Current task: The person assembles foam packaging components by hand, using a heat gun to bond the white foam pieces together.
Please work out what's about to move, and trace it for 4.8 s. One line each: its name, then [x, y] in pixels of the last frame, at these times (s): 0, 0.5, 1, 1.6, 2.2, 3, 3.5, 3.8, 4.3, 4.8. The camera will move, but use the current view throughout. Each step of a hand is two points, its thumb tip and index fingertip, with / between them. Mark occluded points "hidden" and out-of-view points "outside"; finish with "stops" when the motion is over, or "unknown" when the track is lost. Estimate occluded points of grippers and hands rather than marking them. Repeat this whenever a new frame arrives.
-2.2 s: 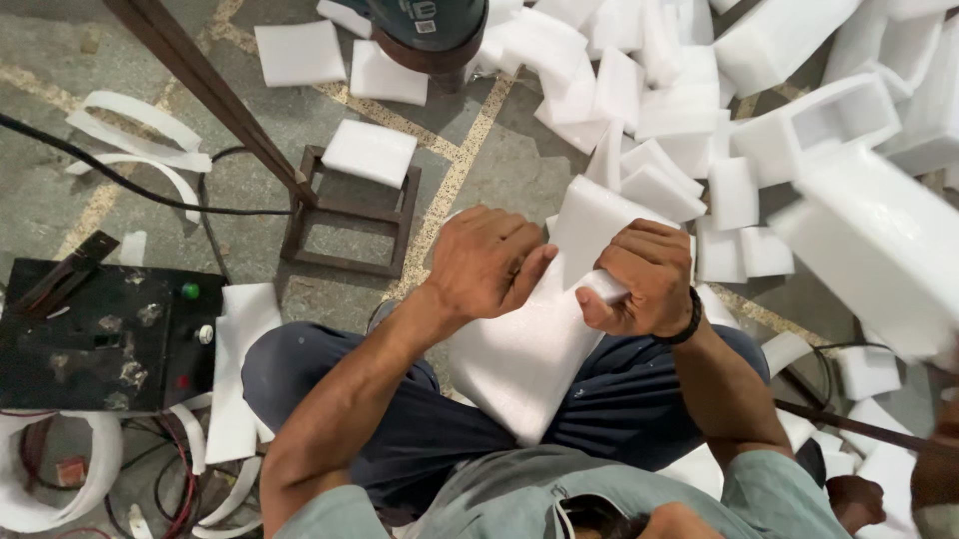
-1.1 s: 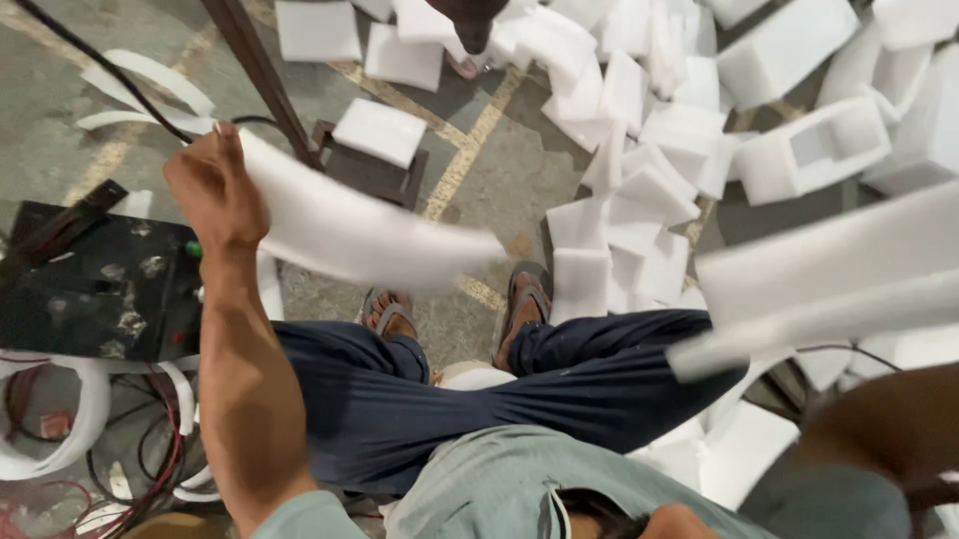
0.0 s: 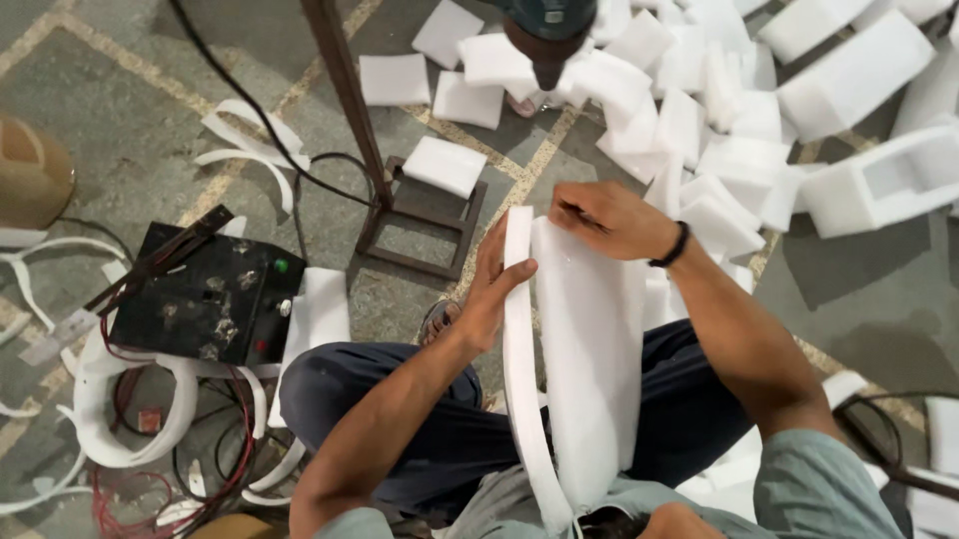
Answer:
curved white foam strip: [521, 374] [538, 342] [564, 316] [563, 266] [559, 298] [646, 159] [600, 172] [601, 258] [612, 281] [614, 291]
white foam channel assembly: [589, 352] [600, 332] [624, 304] [617, 246] [614, 289] [665, 207] [612, 244] [556, 319] [556, 313] [546, 321]
left hand: [535, 263]/[517, 212] [557, 248]/[519, 186] [585, 239]/[547, 177] [523, 114]/[533, 87] [560, 203]/[536, 159] [589, 276]/[527, 206] [546, 214]/[490, 172] [533, 238]/[501, 168] [506, 274]/[502, 207] [527, 234]/[524, 171]
right hand: [551, 207]/[562, 208] [579, 176]/[599, 205] [608, 146]/[626, 183] [595, 78]/[598, 81] [589, 124]/[609, 161] [807, 143]/[794, 199] [747, 151]/[751, 171] [645, 241]/[623, 183] [572, 235]/[554, 170] [568, 171]/[545, 158]

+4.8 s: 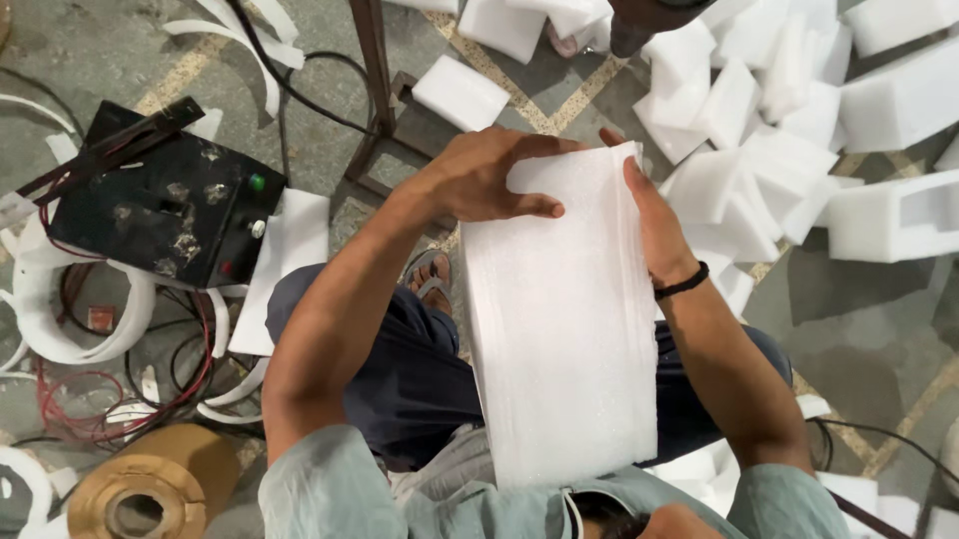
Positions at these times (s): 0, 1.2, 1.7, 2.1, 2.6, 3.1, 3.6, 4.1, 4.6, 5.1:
curved white foam strip: [641, 307] [630, 258] [598, 310] [597, 290] [612, 245] [647, 198] [638, 149] [603, 227] [573, 237] [562, 215]
white foam channel assembly: [557, 322] [548, 272] [529, 319] [523, 305] [534, 245] [561, 194] [551, 131] [533, 228] [506, 234] [493, 216]
left hand: [561, 221]/[574, 142] [547, 141]/[563, 102] [548, 219]/[553, 178] [511, 202]/[509, 163] [508, 188]/[425, 105] [526, 138]/[476, 53] [511, 56]/outside [505, 182]/[442, 110] [489, 190]/[433, 116] [449, 168]/[420, 118]
right hand: [630, 158]/[601, 129] [606, 83]/[575, 82] [604, 138]/[567, 142] [573, 216]/[561, 184] [592, 197]/[590, 159] [647, 123]/[602, 121] [638, 61]/[629, 37] [619, 142]/[574, 131] [586, 186]/[545, 185] [561, 273]/[546, 203]

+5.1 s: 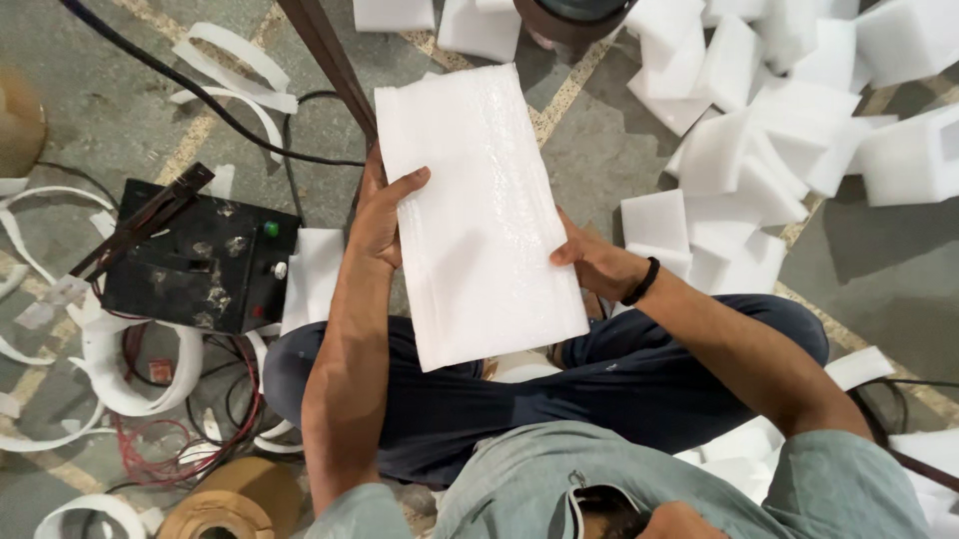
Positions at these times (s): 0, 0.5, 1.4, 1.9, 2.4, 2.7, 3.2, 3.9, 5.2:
curved white foam strip: [548, 207] [588, 275] [575, 179] [630, 120] [629, 83] [586, 124] [574, 215] [623, 218] [629, 232]
white foam channel assembly: [479, 217] [505, 231] [510, 198] [527, 127] [524, 78] [518, 127] [516, 235] [545, 228] [557, 232]
left hand: [428, 177]/[397, 132] [422, 159]/[430, 151] [430, 171]/[416, 142] [425, 90]/[430, 66] outside [453, 62]/[412, 50] [473, 204]/[423, 179] [482, 219]/[444, 160] [517, 210]/[471, 141]
right hand: [552, 266]/[534, 196] [586, 207]/[535, 212] [576, 211]/[557, 210] [632, 94]/[588, 79] outside [596, 66]/[552, 71] [607, 194]/[545, 217] [633, 187]/[591, 182] [635, 116]/[603, 116]

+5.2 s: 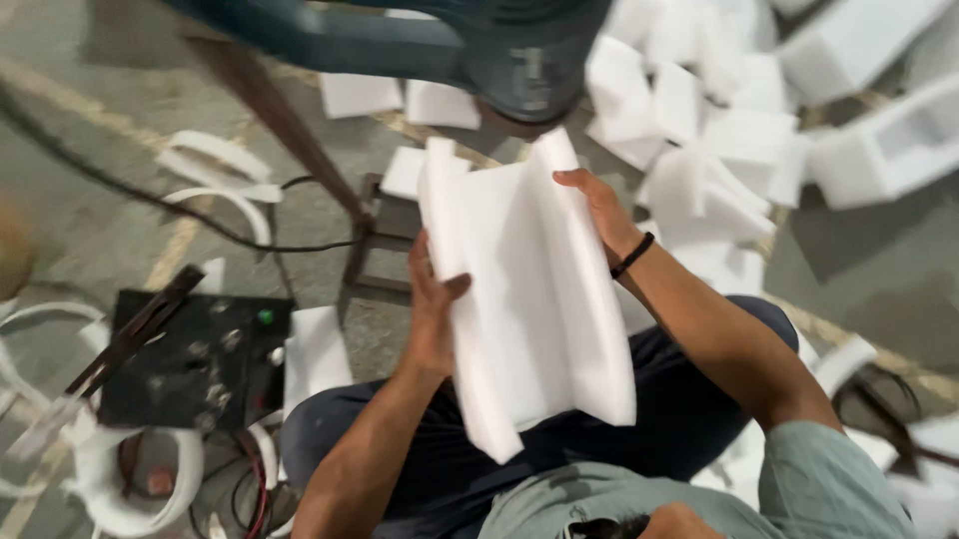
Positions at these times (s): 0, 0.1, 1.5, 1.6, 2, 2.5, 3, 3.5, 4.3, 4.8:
white foam channel assembly: [521, 292] [531, 294] [915, 268] stops
flat white foam slab: hidden hidden hidden hidden hidden [748, 366] [728, 413] [630, 418] [555, 332] [551, 363]
right hand: [568, 172]/[543, 175] [584, 191]/[564, 186] [954, 285]/outside [884, 306]/[914, 296] [685, 391]/[752, 355] [721, 395]/[794, 350] [828, 430]/[833, 355] [737, 439]/[722, 347] [563, 415]/[580, 319] [675, 364]/[667, 327]

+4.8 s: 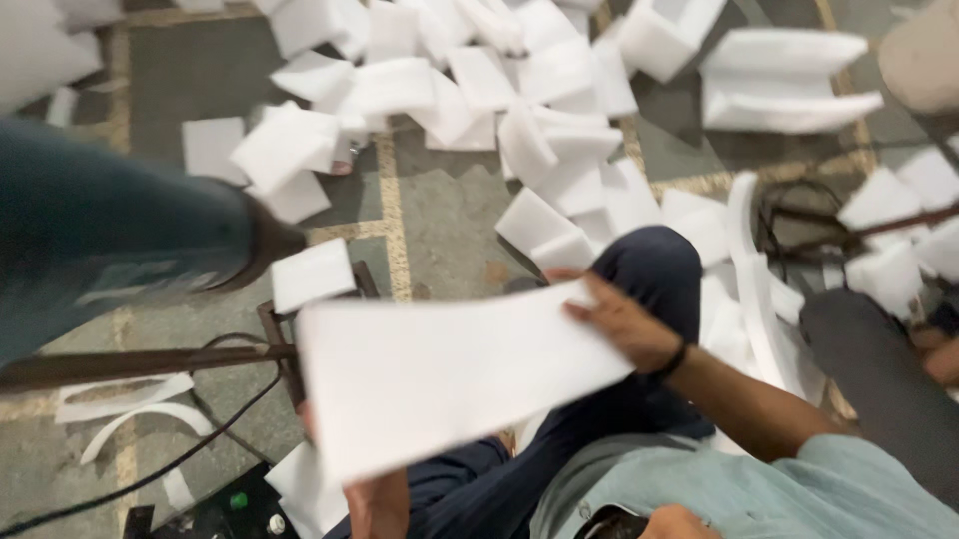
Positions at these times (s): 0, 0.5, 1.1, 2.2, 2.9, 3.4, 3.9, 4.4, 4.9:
flat white foam slab: [457, 377] [371, 473] [368, 453] [326, 410] [335, 380] [335, 444] [454, 394] [475, 415] [474, 405]
curved white foam strip: hidden hidden hidden [440, 233] [452, 203] [451, 133] [489, 310] [527, 339] [565, 349]
left hand: [356, 397]/[341, 347] [292, 425]/[253, 367] [335, 435]/[266, 378] [386, 421]/[250, 370] [386, 393]/[274, 341] [306, 447]/[285, 366] [389, 351]/[333, 332] [413, 340]/[351, 332] [427, 353]/[359, 340]
right hand: [563, 313]/[547, 280] [640, 348]/[644, 293] [644, 264]/[661, 240] [469, 207]/[447, 189] [471, 247]/[441, 226] [496, 97]/[498, 44] [439, 206]/[418, 210] [489, 306]/[449, 215] [527, 288]/[456, 202]

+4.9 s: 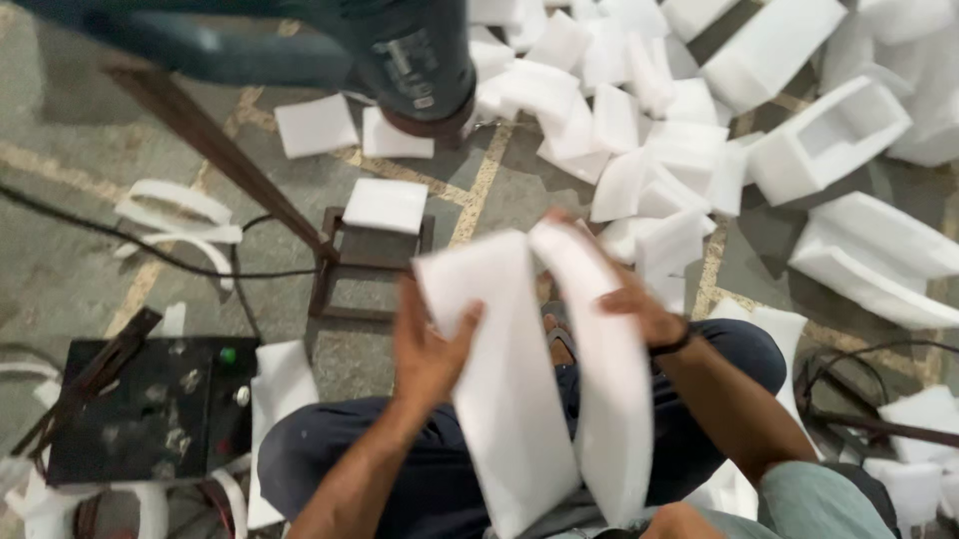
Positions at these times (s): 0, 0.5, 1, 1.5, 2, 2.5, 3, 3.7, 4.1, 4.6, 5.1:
flat white foam slab: [502, 374] [503, 373] [504, 385] [499, 381] [495, 380] [507, 378] [513, 378] [482, 289] [484, 287] [483, 327] [514, 349]
curved white foam strip: [611, 367] [595, 355] [578, 359] [571, 355] [567, 356] [581, 367] [578, 363] [572, 272] [549, 267] [552, 240] [570, 282]
left hand: [487, 307]/[434, 264] [499, 295]/[451, 249] [486, 295]/[439, 241] [474, 298]/[430, 256] [470, 303]/[425, 265] [480, 303]/[438, 269] [488, 298]/[443, 266] [436, 192]/[397, 164] [442, 192]/[401, 162] [537, 356]/[537, 311] [561, 412]/[569, 406]
right hand: [614, 291]/[577, 197] [573, 254]/[554, 217] [539, 246]/[520, 220] [531, 248]/[520, 221] [519, 256]/[511, 224] [533, 260]/[519, 234] [531, 262]/[524, 229] [515, 134]/[478, 146] [505, 140]/[479, 137] [569, 199]/[541, 190] [615, 227]/[584, 214]

